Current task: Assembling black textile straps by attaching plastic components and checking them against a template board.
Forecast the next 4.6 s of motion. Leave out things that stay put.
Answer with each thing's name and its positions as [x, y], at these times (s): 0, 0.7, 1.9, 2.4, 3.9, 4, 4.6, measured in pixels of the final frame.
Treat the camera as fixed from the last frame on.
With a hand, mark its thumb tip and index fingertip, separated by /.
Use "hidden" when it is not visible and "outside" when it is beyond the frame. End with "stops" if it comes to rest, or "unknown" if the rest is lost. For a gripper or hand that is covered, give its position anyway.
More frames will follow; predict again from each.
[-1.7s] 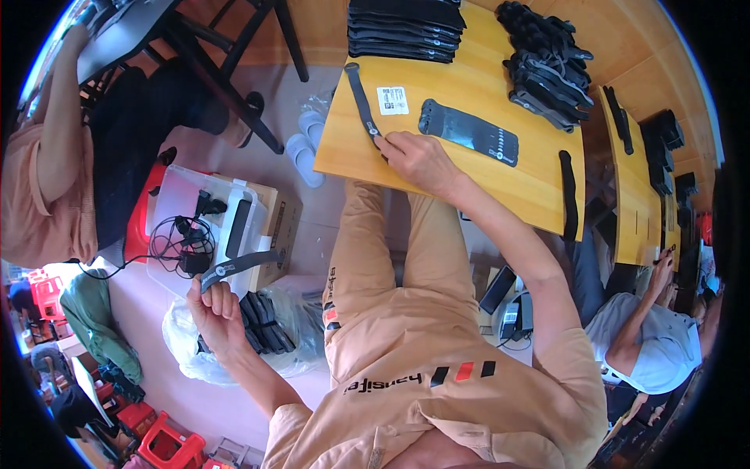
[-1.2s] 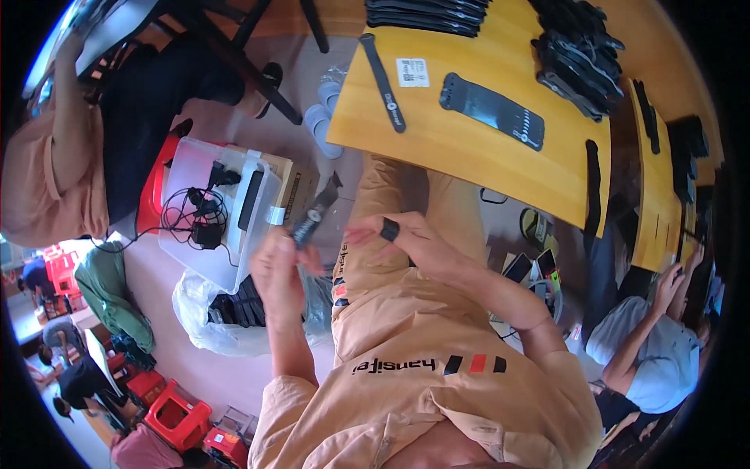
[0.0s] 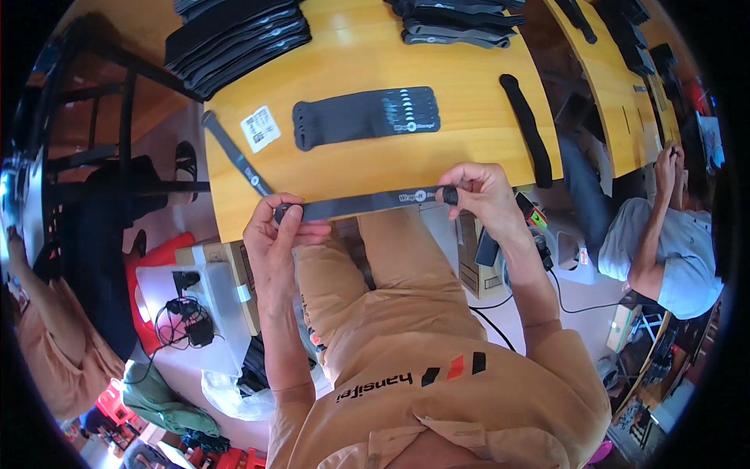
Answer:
dark gray strap with white logo: [364, 203] [356, 150] [399, 151] [564, 194] [397, 187] [397, 185] [370, 144]
left hand: [295, 205]/[298, 199] [296, 159]/[296, 154] [385, 115]/[386, 80] [388, 114]/[388, 80] [332, 195]/[333, 191] [331, 193]/[331, 187] [302, 151]/[300, 148]
right hand: [443, 192]/[438, 186] [457, 144]/[451, 136] [433, 174]/[413, 164] [600, 168]/[599, 166] [473, 180]/[465, 175] [473, 173]/[467, 170] [453, 142]/[446, 129]

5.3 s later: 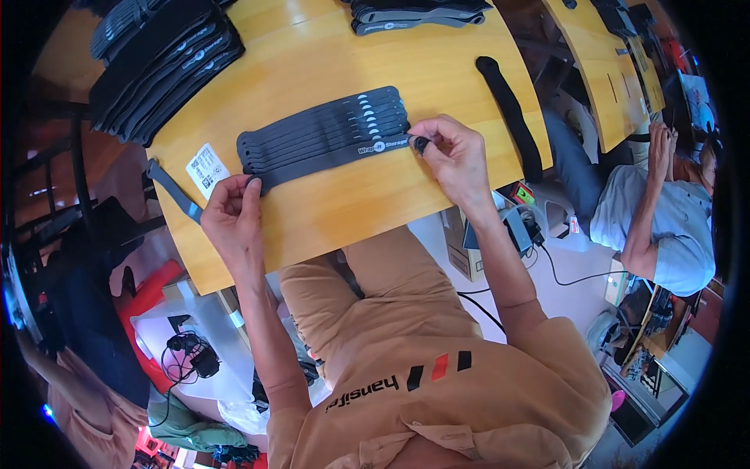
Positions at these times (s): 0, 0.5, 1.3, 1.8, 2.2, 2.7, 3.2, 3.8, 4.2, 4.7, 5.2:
dark gray strap with white logo: [177, 193] [177, 193] [177, 193] [177, 193] [177, 193] [177, 193] [177, 193] [177, 193] [177, 193] [198, 184] [224, 313]
left hand: [254, 181]/[252, 181] [255, 181]/[252, 181] [255, 183]/[252, 183] [254, 181]/[251, 182] [257, 178]/[253, 184] [240, 172]/[232, 166] [387, 186]/[365, 133] [339, 148]/[286, 101] [298, 136]/[260, 105] [161, 163]/[144, 152] [203, 320]/[187, 314]
right hand: [421, 142]/[413, 134] [422, 143]/[415, 134] [417, 141]/[418, 129] [416, 141]/[418, 129] [416, 139]/[417, 128] [420, 133]/[415, 126] [405, 169]/[393, 131] [385, 126]/[378, 82] [360, 130]/[349, 83] [402, 102]/[391, 72] [377, 215]/[355, 187]

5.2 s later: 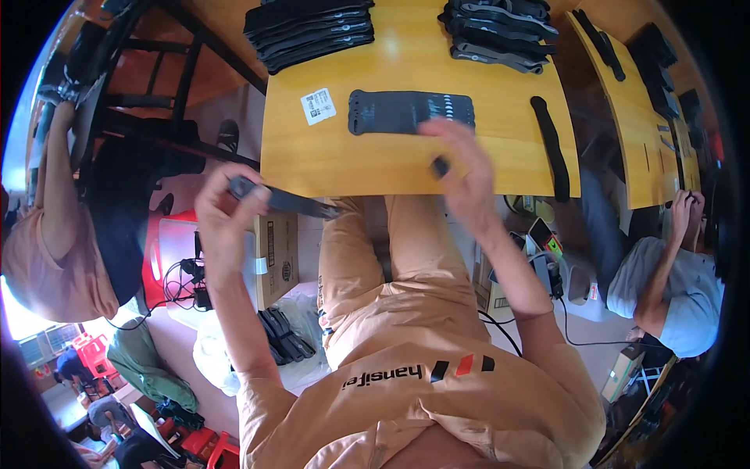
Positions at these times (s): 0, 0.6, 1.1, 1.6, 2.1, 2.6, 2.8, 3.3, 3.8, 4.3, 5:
dark gray strap with white logo: [285, 200] [399, 180] [412, 143] [410, 142] [409, 143] [409, 144] [410, 142] [410, 142] [410, 141] [409, 135] hidden
left hand: [269, 189]/[259, 178] [343, 174]/[340, 163] [356, 139]/[353, 132] stops
right hand: [439, 162]/[430, 134] [470, 188]/[457, 177] [479, 150]/[475, 141] [475, 147]/[474, 138] [477, 150]/[475, 138] [477, 148]/[480, 140] [478, 146]/[480, 140] [474, 145]/[479, 139] [473, 144]/[478, 139] [474, 138]/[478, 133] [429, 115]/[436, 84]

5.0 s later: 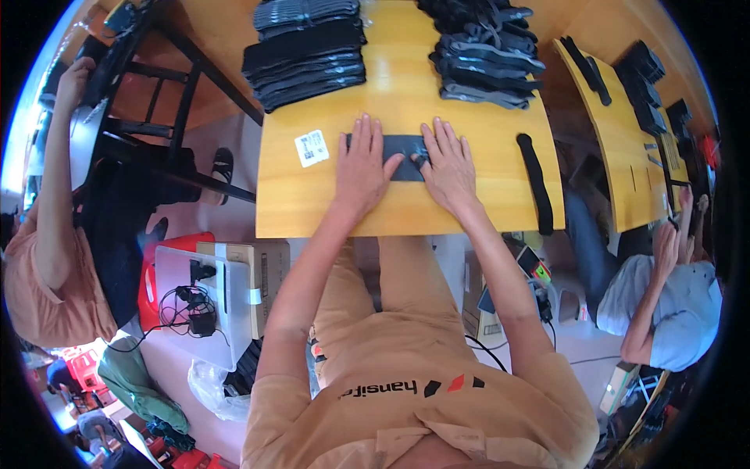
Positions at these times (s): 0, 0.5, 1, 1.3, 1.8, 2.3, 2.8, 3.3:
set of overlapping dark gray straps: [396, 157] [396, 157] [396, 157] [406, 156] [418, 154] [370, 207] [385, 218] [357, 223]
left hand: [397, 154]/[376, 120] [330, 127]/[326, 128] [350, 124]/[330, 138] [358, 130]/[338, 140] [379, 115]/[366, 130] [237, 160]/[239, 193] [289, 204]/[300, 216] [280, 197]/[297, 193]
right hand: [421, 157]/[429, 127] [475, 144]/[472, 131] [480, 149]/[473, 137] [477, 145]/[469, 136] [475, 145]/[467, 138] [494, 140]/[481, 133] [457, 158]/[434, 170] [445, 161]/[419, 168]

